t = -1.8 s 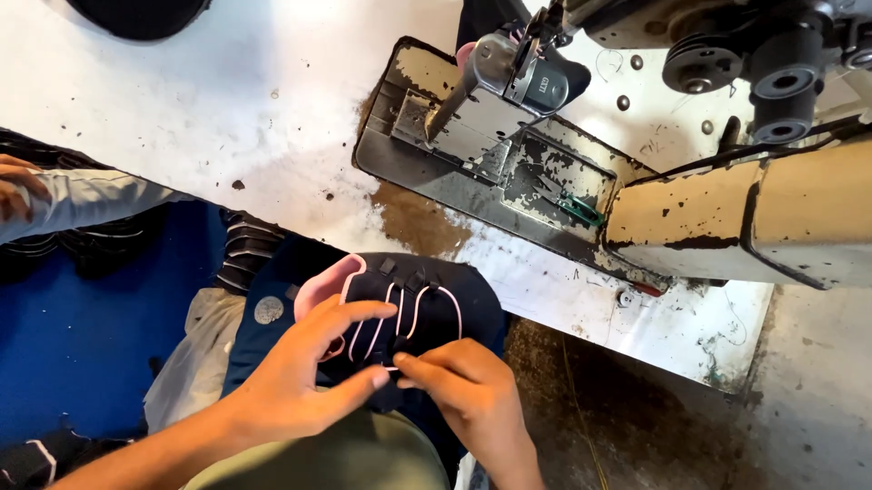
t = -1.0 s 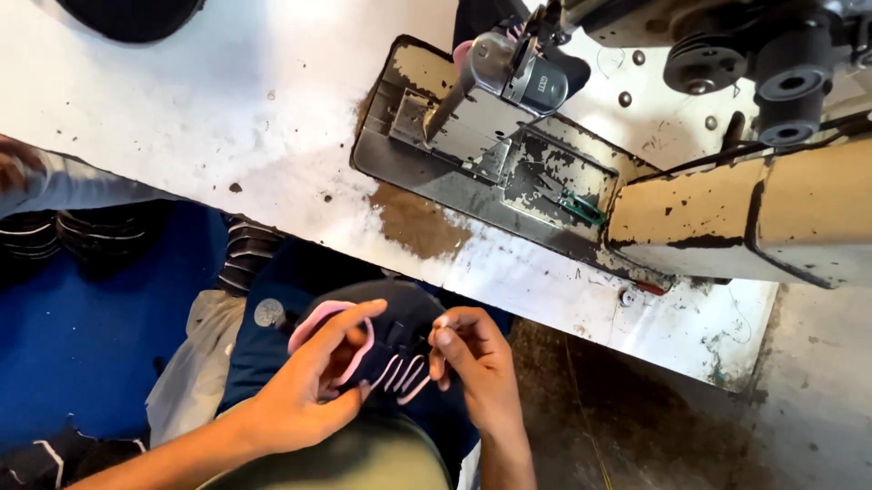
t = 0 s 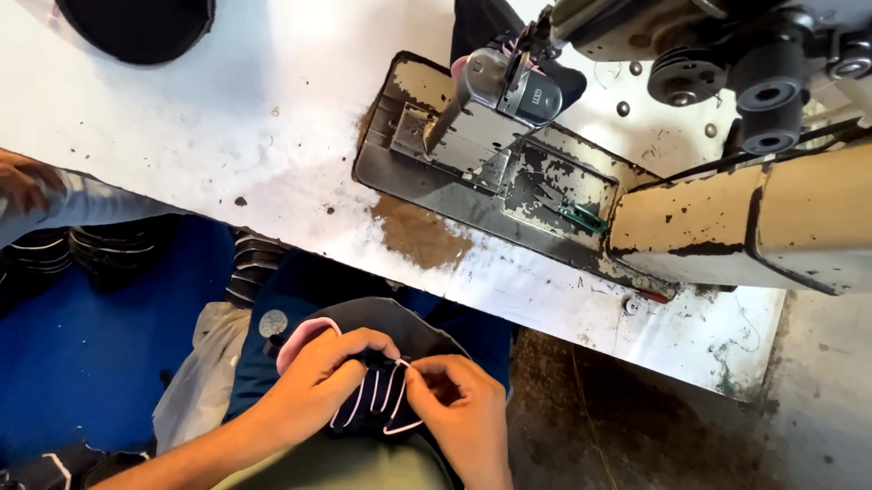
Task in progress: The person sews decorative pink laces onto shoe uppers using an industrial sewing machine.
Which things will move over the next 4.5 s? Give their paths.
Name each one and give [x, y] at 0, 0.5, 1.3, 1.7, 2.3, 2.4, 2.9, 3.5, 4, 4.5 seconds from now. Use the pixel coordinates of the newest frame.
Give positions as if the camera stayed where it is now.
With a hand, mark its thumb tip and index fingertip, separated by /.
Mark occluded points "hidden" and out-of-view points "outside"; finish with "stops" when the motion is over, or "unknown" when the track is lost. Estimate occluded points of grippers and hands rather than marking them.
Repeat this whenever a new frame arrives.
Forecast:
black shoe upper with pink lining: [375, 361] [368, 361] [377, 353] [399, 353] [418, 360] [414, 351] [402, 348] [410, 355] [393, 346] [399, 341]
pink lace: [387, 392] [383, 395] [397, 391] [430, 364] [449, 346] [436, 340] [419, 346] [424, 349] [416, 343] [400, 357]
left hand: [353, 368]/[389, 357] [354, 374]/[391, 354] [380, 380]/[390, 318] [381, 397]/[380, 309] [378, 415]/[392, 338] [385, 408]/[395, 332] [395, 399]/[400, 326] [387, 389]/[399, 336] [384, 369]/[392, 309] [377, 373]/[366, 301]
right hand: [409, 377]/[415, 373] [408, 375]/[412, 362] [399, 366]/[403, 349] [535, 318]/[532, 312] [585, 299]/[592, 299] [515, 328]/[519, 330] [426, 397]/[425, 384] [415, 410]/[404, 388] [443, 347]/[446, 339] [438, 345]/[432, 340]

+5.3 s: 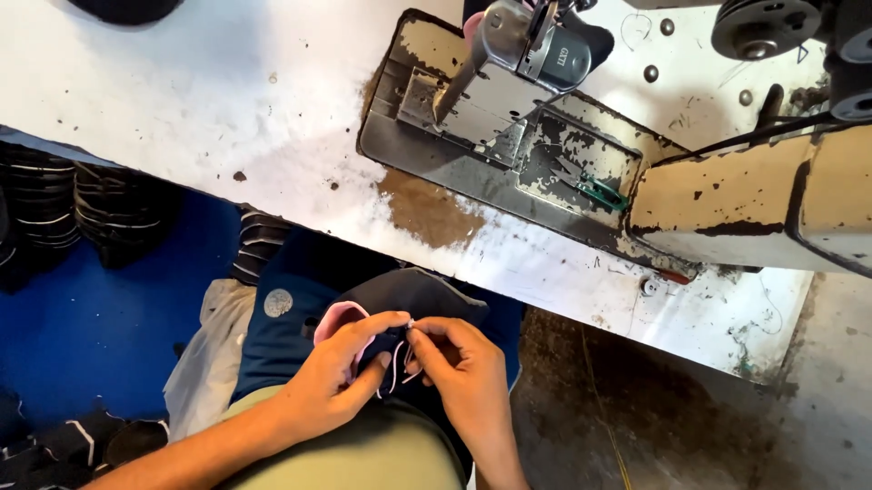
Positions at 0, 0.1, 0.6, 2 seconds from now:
right hand: [415, 337]/[413, 330] [414, 341]/[412, 332] [416, 339]/[414, 333] [425, 356]/[422, 351]

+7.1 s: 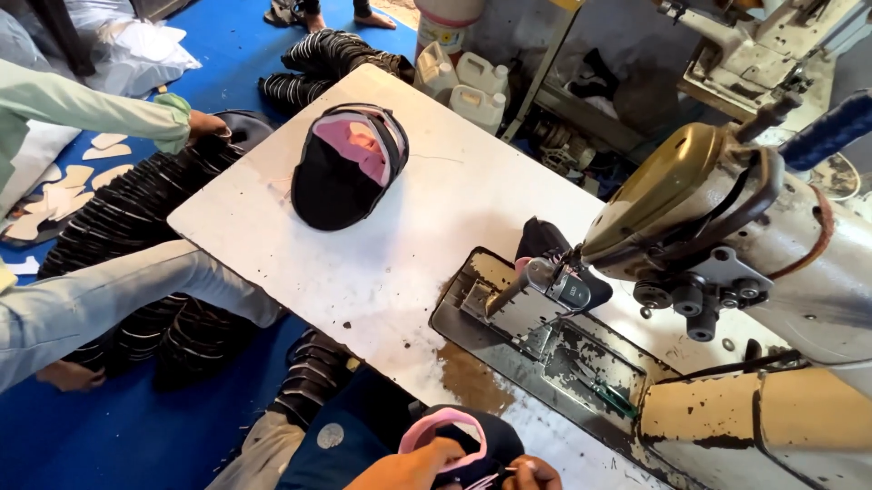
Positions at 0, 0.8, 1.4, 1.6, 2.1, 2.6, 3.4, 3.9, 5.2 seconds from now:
black shoe upper with pink lining: [463, 446] [453, 462] [456, 463] [455, 468] outside outside [487, 420] [542, 307] [551, 292]
pink lace: [484, 480] [456, 471] [461, 471] [456, 475] outside [458, 489] [498, 396] [559, 290] [559, 272]
left hand: [451, 489]/[455, 451] [458, 456]/[481, 436] [462, 462]/[476, 452] [458, 464]/[468, 453] [453, 460]/[464, 447] [459, 454]/[476, 438] [489, 364]/[497, 337] [556, 253]/[560, 235] [546, 243]/[551, 239]
right hand: [533, 465]/[534, 464] [480, 463]/[486, 461] [475, 463]/[483, 459] [470, 466]/[477, 460] [483, 468]/[501, 443] [477, 456]/[477, 452] [515, 376]/[521, 379] [575, 272]/[588, 286] [609, 295]/[616, 289]

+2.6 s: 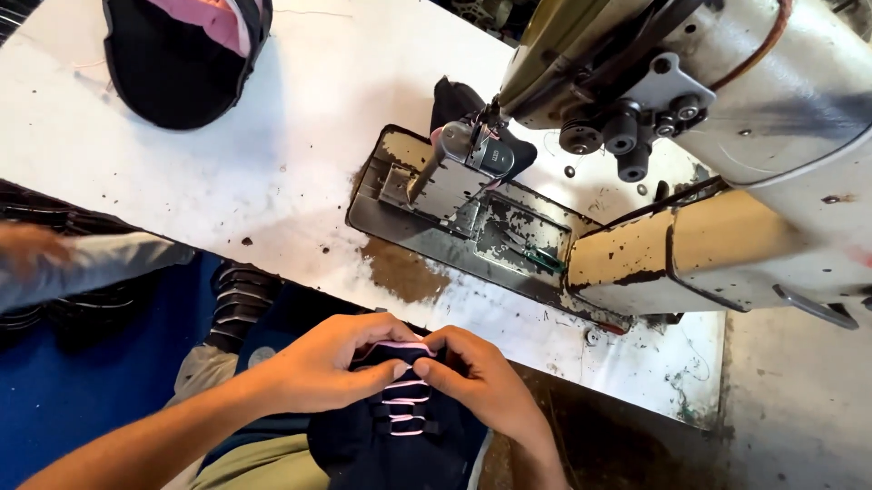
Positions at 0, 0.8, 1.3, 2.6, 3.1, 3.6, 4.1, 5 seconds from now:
black shoe upper with pink lining: [398, 415] [423, 333] [467, 207] [473, 190] [471, 191] [466, 190] [463, 195] [460, 205]
pink lace: [405, 402] [432, 306] [484, 187] [481, 168] [481, 167] [476, 165] [471, 171] [468, 182]
left hand: [399, 371]/[415, 350] [418, 275]/[422, 245] [476, 142]/[478, 120] [464, 132]/[469, 127] [465, 134]/[468, 128] [461, 134]/[465, 128] [457, 139]/[464, 132] [455, 148]/[460, 142]
right hand: [421, 365]/[421, 361] [448, 281]/[456, 282] [500, 161]/[514, 174] [536, 180]/[543, 173] [711, 243]/[757, 249] [698, 255]/[744, 263] [717, 272]/[746, 282] [710, 282]/[736, 293]

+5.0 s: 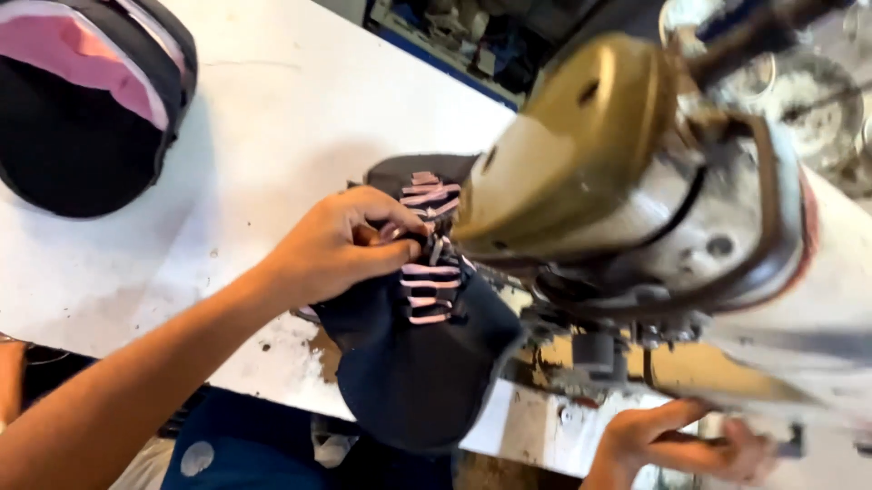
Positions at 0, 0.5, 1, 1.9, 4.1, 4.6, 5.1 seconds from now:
black shoe upper with pink lining: [416, 338] [409, 325] [409, 325] [409, 325] [467, 208] [486, 243] [486, 243]
black shoe upper with pink lining: [422, 186] [428, 190] [428, 170] [430, 128] hidden hidden hidden
black shoe upper with pink lining: [82, 112] [82, 112] [82, 112] [82, 112] [82, 112] [82, 112] [127, 155]
pink lace: [429, 289] [444, 275] stops
left hand: [411, 251]/[418, 236] [397, 186]/[362, 169] [434, 188]/[422, 167] [462, 153]/[437, 128] [484, 277]/[478, 255] [244, 204]/[197, 178] [211, 142]/[191, 117]
right hand: [718, 408]/[748, 421] [501, 340]/[505, 326] [512, 341]/[515, 322] [493, 336]/[501, 323] unknown

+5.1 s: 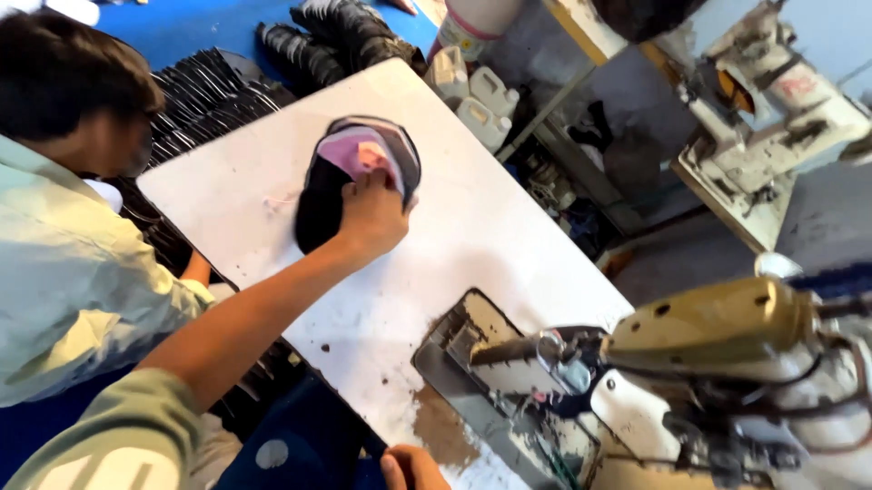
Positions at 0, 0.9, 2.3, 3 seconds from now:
black shoe upper with pink lining: [343, 191] [412, 438] outside outside
pink lace: hidden [404, 426] outside outside
left hand: [404, 206]/[397, 185] [383, 479]/[407, 399] outside/[401, 478] outside

